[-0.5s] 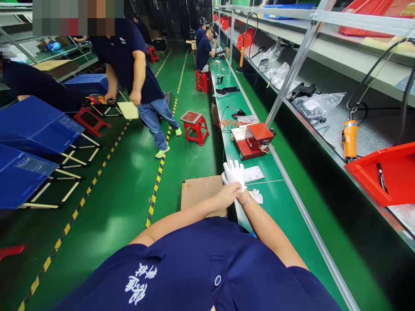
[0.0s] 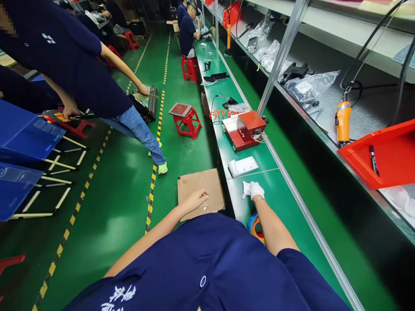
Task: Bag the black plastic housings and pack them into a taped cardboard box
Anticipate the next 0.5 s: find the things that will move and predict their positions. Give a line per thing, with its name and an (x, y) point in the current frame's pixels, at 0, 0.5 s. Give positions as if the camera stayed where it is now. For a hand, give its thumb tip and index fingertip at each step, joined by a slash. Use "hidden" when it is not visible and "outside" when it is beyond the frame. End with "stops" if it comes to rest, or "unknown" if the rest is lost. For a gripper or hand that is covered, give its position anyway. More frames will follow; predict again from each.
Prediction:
left hand: (207, 196)/(209, 197) (214, 178)/(216, 173)
right hand: (245, 183)/(248, 184) (226, 181)/(227, 183)

